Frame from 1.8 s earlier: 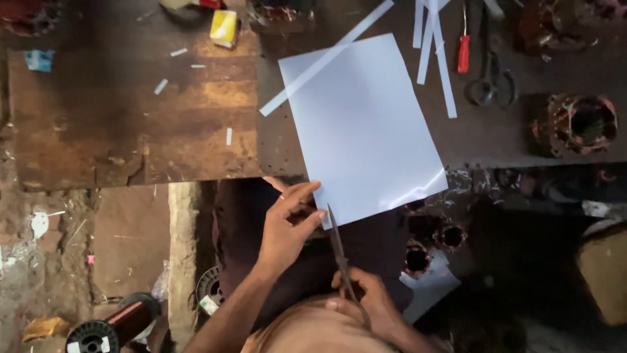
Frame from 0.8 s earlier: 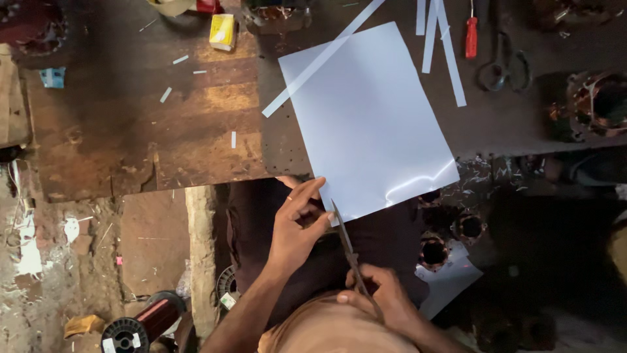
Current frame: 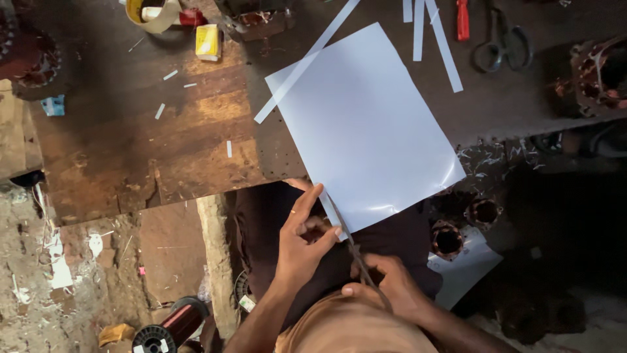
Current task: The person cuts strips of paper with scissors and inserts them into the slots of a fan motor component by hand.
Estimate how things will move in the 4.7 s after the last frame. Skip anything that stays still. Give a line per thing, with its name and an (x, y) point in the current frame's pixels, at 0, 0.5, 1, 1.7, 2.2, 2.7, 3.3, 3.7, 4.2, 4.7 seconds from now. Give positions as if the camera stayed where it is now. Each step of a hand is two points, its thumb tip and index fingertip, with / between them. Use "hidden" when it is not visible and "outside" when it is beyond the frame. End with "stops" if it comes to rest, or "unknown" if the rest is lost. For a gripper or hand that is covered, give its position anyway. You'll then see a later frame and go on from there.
large metal scissors: (354, 249) (357, 258) (356, 256) (350, 248) (352, 247) (350, 244) (346, 234) (347, 238) (345, 230) (343, 223)
white paper sheet: (364, 131) (367, 139) (370, 142) (364, 144) (367, 146) (363, 143) (366, 144) (368, 144) (369, 148) (378, 147)
long white paper strip: hidden (340, 235) (339, 230) (334, 226) (336, 228) (333, 224) (332, 220) (335, 226) (337, 235) (343, 243)
left hand: (339, 232)/(320, 186) (330, 216)/(314, 176) (335, 224)/(316, 183) (328, 218)/(309, 176) (334, 226)/(309, 179) (321, 203)/(298, 160) (325, 211)/(300, 165) (329, 217)/(304, 168) (319, 199)/(296, 155) (327, 208)/(302, 159)
right hand: (345, 289)/(359, 282) (344, 295)/(358, 284) (344, 290)/(356, 285) (341, 284)/(352, 277) (339, 281)/(350, 275) (340, 284)/(352, 276) (336, 275)/(349, 268) (337, 274)/(352, 266) (333, 268)/(346, 258) (334, 263)/(348, 256)

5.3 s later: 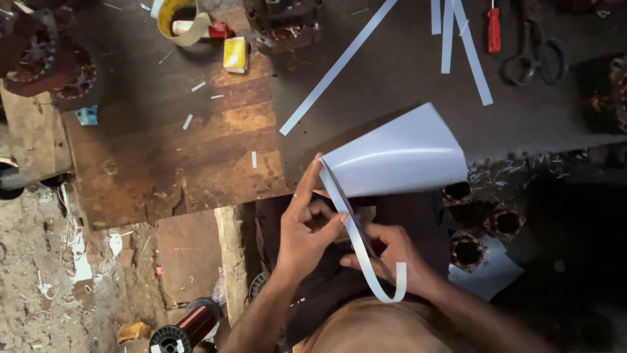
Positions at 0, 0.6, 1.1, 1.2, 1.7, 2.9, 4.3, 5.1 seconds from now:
large metal scissors: (356, 222) (337, 157) (333, 135) (337, 139) (328, 126) (339, 99) (380, 261) (381, 264)
white paper sheet: (400, 155) (410, 141) (410, 141) (410, 141) (410, 141) (410, 141) (387, 134) (389, 136)
long white paper strip: (361, 250) (327, 193) (489, 2) (457, 6) outside (419, 41) stops
left hand: (344, 219)/(315, 160) (318, 161)/(265, 88) outside (438, 21)/(463, 5) (433, 68)/(442, 45) (347, 220)/(346, 208) (359, 217)/(351, 188) (358, 220)/(351, 188)
right hand: (345, 263)/(356, 246) (324, 198)/(337, 192) (331, 170)/(342, 176) (328, 171)/(342, 175) (341, 164)/(350, 173) (319, 143)/(327, 148) (368, 302)/(375, 289) (368, 301)/(380, 295)

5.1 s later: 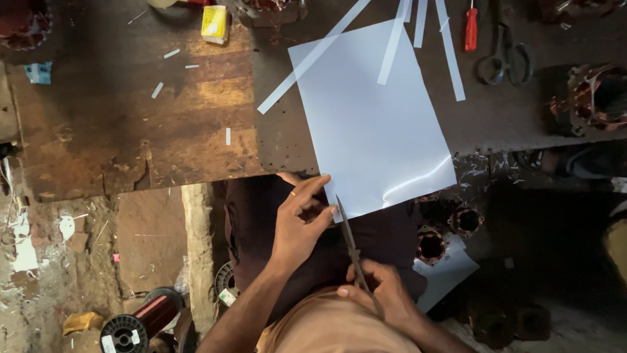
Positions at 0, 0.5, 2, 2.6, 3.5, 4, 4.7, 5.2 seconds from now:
large metal scissors: (355, 255) (351, 252) (346, 249) (349, 251) (348, 241) (347, 243) (346, 240) (342, 232)
white paper sheet: (372, 120) (377, 123) (373, 134) (374, 141) (371, 142) (369, 147) stops
left hand: (335, 210)/(328, 178) (337, 218)/(329, 182) (334, 224)/(317, 177) (327, 206)/(312, 164) (336, 224)/(318, 177) (328, 208)/(309, 162) (319, 194)/(303, 149) (322, 200)/(301, 154)
right hand: (341, 291)/(352, 286) (337, 288)/(349, 282) (336, 287)/(347, 283) (338, 293)/(351, 289) (336, 281)/(348, 274) (334, 279)/(350, 274) (333, 279)/(345, 273) (329, 271)/(344, 266)

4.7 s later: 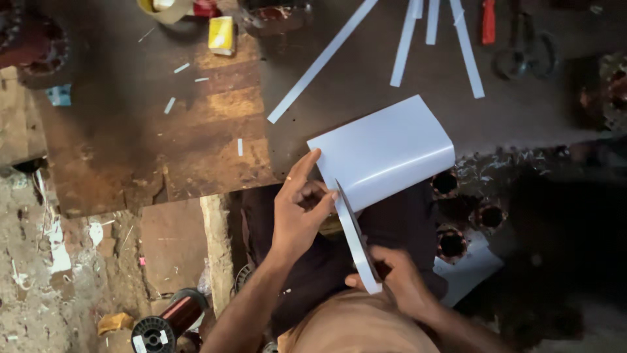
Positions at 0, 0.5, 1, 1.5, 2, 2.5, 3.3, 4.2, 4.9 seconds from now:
large metal scissors: (362, 240) (358, 232) (353, 221) (344, 208) (308, 157) (287, 122) (426, 107) (378, 228) (378, 230)
white paper sheet: (382, 150) (382, 149) (387, 153) (381, 146) (365, 132) (352, 114) stops
long white paper strip: (349, 227) (347, 223) (348, 225) (339, 218) (305, 171) (269, 127) (353, 94) (363, 96) (359, 98)
left hand: (334, 195)/(316, 149) (336, 201)/(315, 154) (339, 208)/(317, 160) (331, 208)/(299, 144) (291, 158)/(242, 89) (254, 125)/(187, 85) (355, 176)/(354, 159) (373, 182)/(373, 150) (372, 180)/(370, 146)
right hand: (349, 279)/(361, 273) (346, 271)/(360, 267) (341, 264)/(354, 256) (331, 250)/(332, 224) (296, 204)/(295, 180) (280, 181)/(288, 162) (375, 132)/(385, 117) (357, 264)/(371, 255) (357, 263)/(373, 263)

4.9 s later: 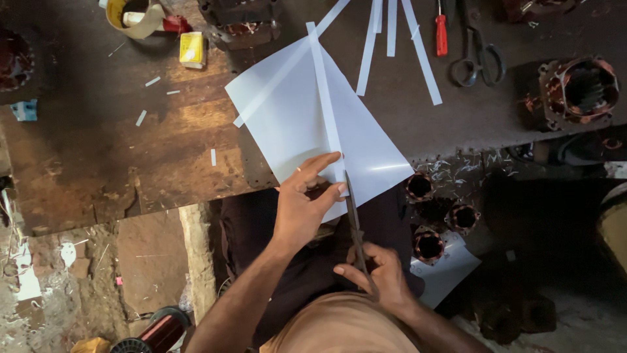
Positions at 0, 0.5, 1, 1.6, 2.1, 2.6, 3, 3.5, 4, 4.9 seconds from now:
large metal scissors: (357, 235) (357, 226) (358, 223) (361, 223) (362, 212) (365, 212) (352, 227) (370, 231) (365, 266) (344, 259)
long white paper strip: (327, 110) (332, 118) (335, 131) (339, 145) (346, 160) (357, 157) (423, 30) (406, 54) stops
left hand: (343, 187)/(340, 154) (349, 201)/(342, 160) (352, 214)/(335, 155) (355, 219)/(341, 159) (353, 199)/(343, 142) (361, 184)/(347, 114) (412, 25)/outside (305, 215)/(297, 205) (312, 212)/(303, 197) (316, 224)/(304, 193)
right hand: (338, 269)/(354, 269) (338, 261)/(353, 257) (338, 257)/(354, 253) (340, 258)/(354, 253) (342, 252)/(357, 244) (344, 252)/(356, 248) (337, 260)/(347, 258) (343, 258)/(354, 253) (360, 305)/(370, 300) (336, 301)/(348, 288)

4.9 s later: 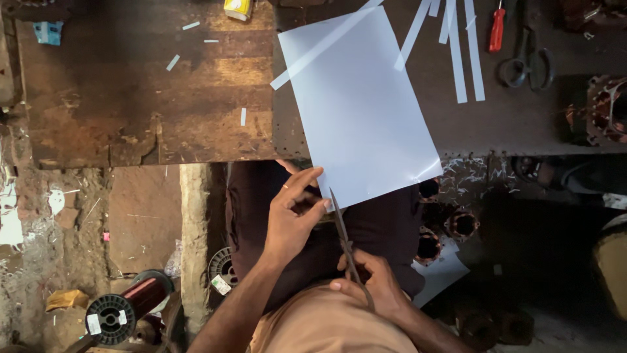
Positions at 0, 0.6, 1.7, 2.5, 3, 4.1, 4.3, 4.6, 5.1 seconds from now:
large metal scissors: (346, 245) (346, 248) (345, 241) (346, 247) (347, 248) (346, 237) (347, 237) (343, 231) (344, 227)
white paper sheet: (360, 108) (363, 110) (371, 119) (365, 127) (368, 130) (367, 137) (364, 133) (363, 139) (365, 139)
partly cut white paper strip: hidden hidden (331, 206) (332, 217) stops
left hand: (327, 204)/(321, 171) (329, 207)/(321, 172) (336, 221)/(322, 174) (330, 216)/(316, 173) (332, 215)/(319, 171) (333, 222)/(316, 171) (321, 191)/(307, 150) (324, 197)/(308, 150) (327, 203)/(311, 155)
right hand: (333, 285)/(345, 273) (334, 284)/(346, 280) (332, 279)/(346, 274) (331, 282)/(345, 279) (331, 284)/(345, 277) (332, 275)/(347, 271) (333, 277)/(348, 272) (329, 270)/(345, 266) (331, 265)/(345, 262)

